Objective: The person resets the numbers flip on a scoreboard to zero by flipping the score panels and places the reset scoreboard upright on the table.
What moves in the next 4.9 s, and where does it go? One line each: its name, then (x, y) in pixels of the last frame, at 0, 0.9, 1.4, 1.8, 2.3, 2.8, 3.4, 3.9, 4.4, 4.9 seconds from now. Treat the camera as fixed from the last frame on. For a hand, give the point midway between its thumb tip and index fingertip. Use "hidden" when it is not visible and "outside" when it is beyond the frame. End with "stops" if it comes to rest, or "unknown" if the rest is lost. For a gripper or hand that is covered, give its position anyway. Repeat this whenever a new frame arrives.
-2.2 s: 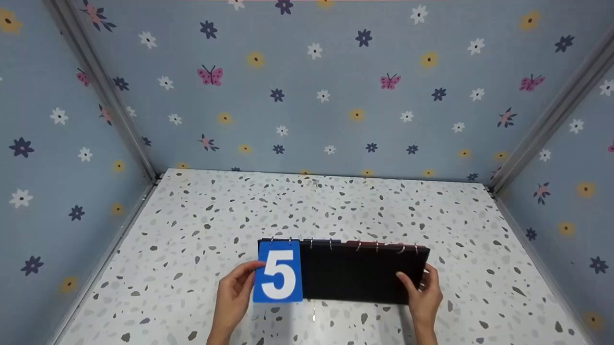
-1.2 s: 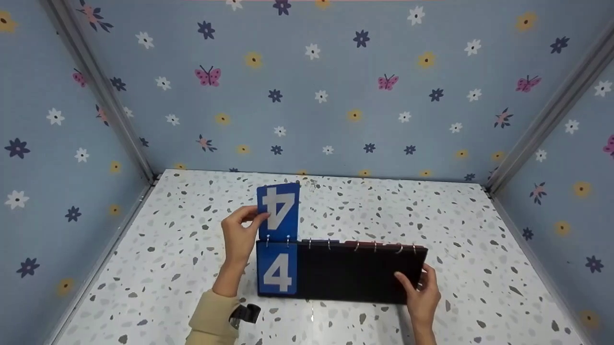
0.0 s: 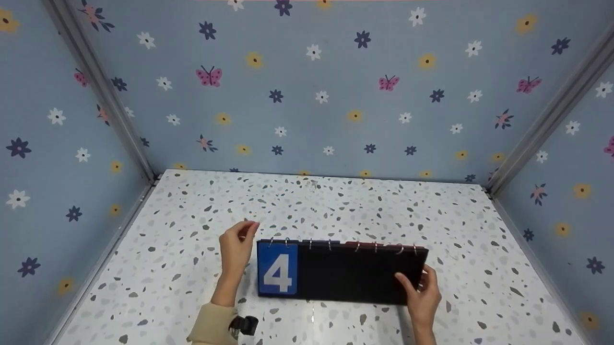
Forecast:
left hand: (251, 219) (258, 261) (261, 265) (259, 268) (255, 270) (249, 262) (257, 223) (263, 202) (259, 208) (248, 227)

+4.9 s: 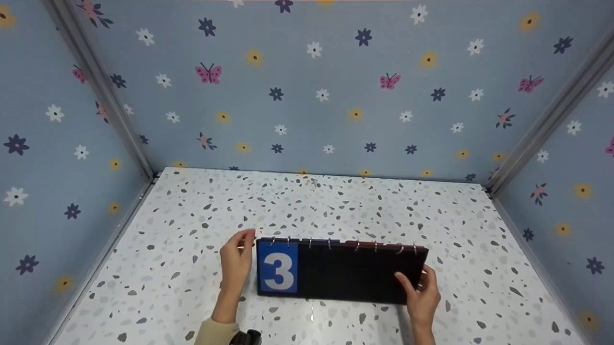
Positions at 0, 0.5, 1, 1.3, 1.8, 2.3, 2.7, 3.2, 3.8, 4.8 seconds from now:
left hand: (247, 226) (255, 252) (262, 263) (260, 267) (257, 272) (246, 262) (249, 237) (259, 205) (260, 200) (246, 237)

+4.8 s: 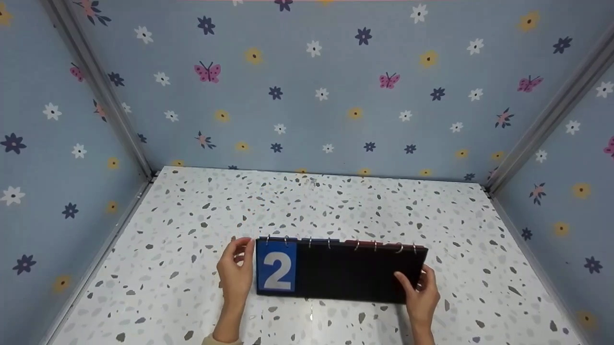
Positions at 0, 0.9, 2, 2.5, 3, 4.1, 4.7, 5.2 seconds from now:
left hand: (245, 236) (261, 263) (251, 253) (252, 234) (255, 210) (255, 211) (249, 237) (258, 256)

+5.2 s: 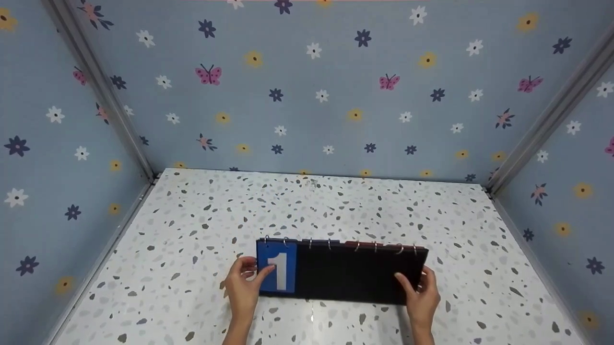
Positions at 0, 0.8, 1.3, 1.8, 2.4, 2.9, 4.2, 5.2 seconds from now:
left hand: (259, 258) (254, 263) (250, 264) (249, 245) (259, 201) (259, 201) (259, 250) (256, 226)
right hand: (400, 264) (400, 263) (400, 263) (399, 263) (399, 264) (399, 264) (405, 268) (402, 291)

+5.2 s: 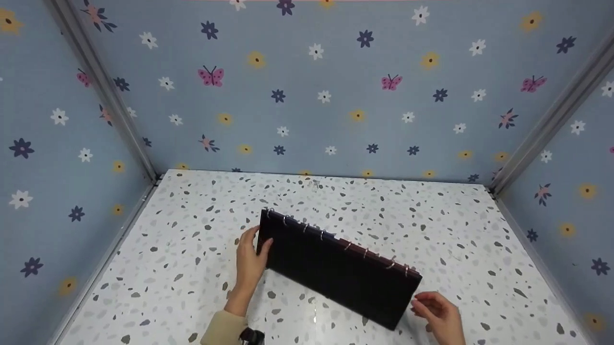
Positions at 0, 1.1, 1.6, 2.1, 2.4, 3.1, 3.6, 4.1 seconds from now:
black flip scoreboard with number cards: (336, 268) (337, 260) (337, 258) (337, 257) (333, 251) (335, 260) (337, 266) (335, 269)
left hand: (259, 227) (296, 218) (341, 272) (356, 297) (337, 299) (299, 300) (298, 299) (274, 290)
right hand: (406, 292) (393, 298) (386, 300) (382, 298) (379, 298) (370, 247) (348, 217) (356, 220)

